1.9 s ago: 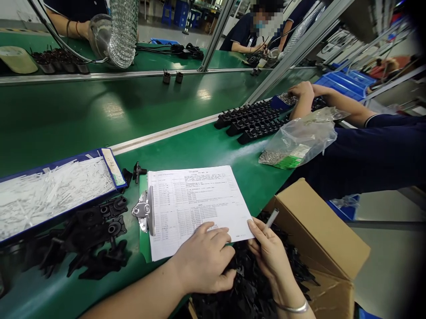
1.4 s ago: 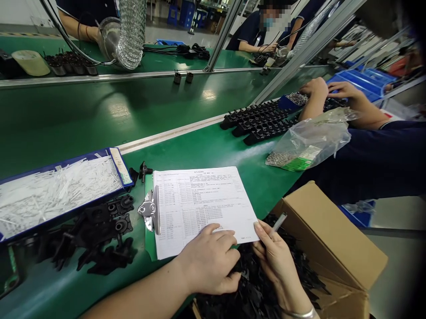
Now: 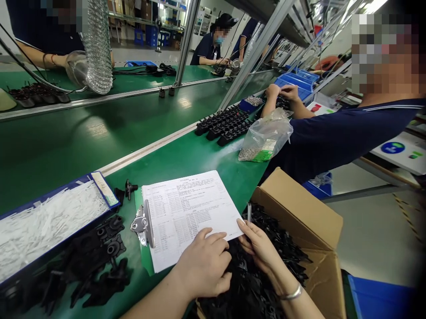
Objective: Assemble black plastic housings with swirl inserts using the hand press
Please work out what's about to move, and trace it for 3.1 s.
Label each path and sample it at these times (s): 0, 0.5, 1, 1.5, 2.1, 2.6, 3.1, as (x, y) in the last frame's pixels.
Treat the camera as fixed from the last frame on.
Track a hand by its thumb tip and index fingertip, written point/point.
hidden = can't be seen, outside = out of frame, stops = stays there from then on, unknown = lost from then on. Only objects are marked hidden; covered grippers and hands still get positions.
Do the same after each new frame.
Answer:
green clipboard with printed sheets: (186, 219) (190, 218) (223, 235) outside hidden hidden hidden
gray pen: (249, 214) (259, 214) (315, 254) (346, 315) outside hidden hidden
left hand: (232, 274)/(228, 263) (231, 284)/(238, 270) outside outside unknown
right hand: (237, 220)/(240, 230) (240, 224)/(242, 230) (291, 263)/(275, 258) outside/(281, 306) unknown

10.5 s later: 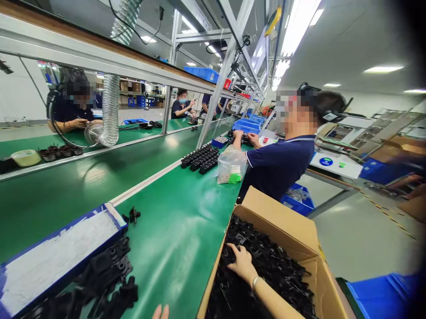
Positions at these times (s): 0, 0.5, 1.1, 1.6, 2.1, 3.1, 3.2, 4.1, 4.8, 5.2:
handful of black plastic covers: (230, 255) (234, 265) (277, 286) (144, 286) (109, 292) outside stops
black plastic cover with nozzle: hidden hidden hidden hidden hidden (147, 275) (150, 273) outside outside outside
right hand: (232, 266)/(228, 246) (225, 251)/(228, 246) (261, 273)/(260, 272) (135, 289)/(136, 272) (120, 270)/(126, 238) (142, 289)/(144, 266) (141, 288)/(145, 269) outside outside outside

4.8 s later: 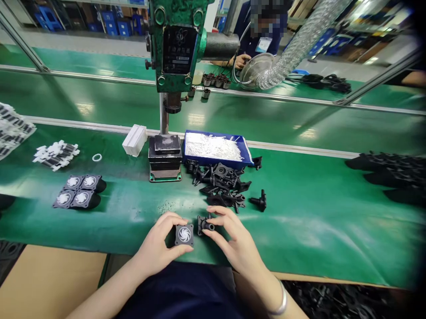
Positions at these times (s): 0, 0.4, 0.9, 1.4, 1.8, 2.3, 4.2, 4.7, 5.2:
black square housing with white swirl insert: (184, 235) (184, 236) (178, 235) (177, 234) (179, 233) (178, 233) hidden hidden (153, 154)
black plastic cover with nozzle: (206, 225) (200, 224) (185, 236) (185, 236) (189, 233) (186, 236) hidden hidden (159, 141)
right hand: (207, 229)/(207, 225) (201, 228)/(202, 224) (186, 241)/(185, 235) (187, 240)/(185, 233) (192, 236)/(192, 228) (187, 241)/(184, 233) unknown

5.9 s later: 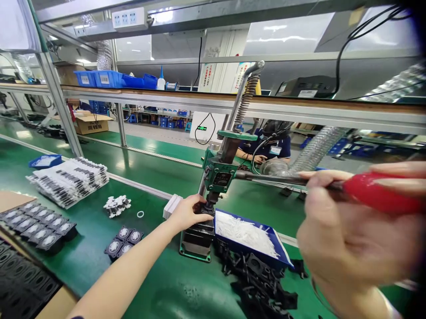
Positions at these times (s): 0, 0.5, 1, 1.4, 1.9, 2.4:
black square housing with white swirl insert: (204, 213) (203, 211) (204, 209) (205, 230) outside outside
black plastic cover with nozzle: (208, 207) (207, 206) (207, 204) (208, 221) outside (219, 314)
hand press lever with red knob: hidden hidden (316, 182) (263, 128) stops
left hand: (213, 219)/(206, 204) (212, 219)/(206, 205) (212, 218)/(206, 204) (212, 236)/(207, 222) outside/(222, 314) outside/(210, 295)

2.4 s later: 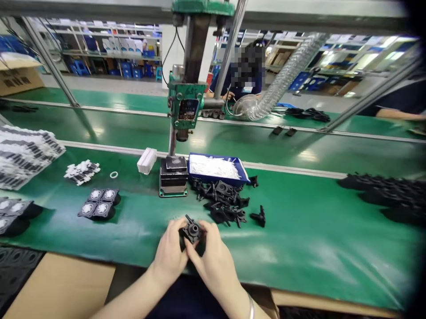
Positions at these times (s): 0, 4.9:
right hand: (193, 239)/(198, 223) outside

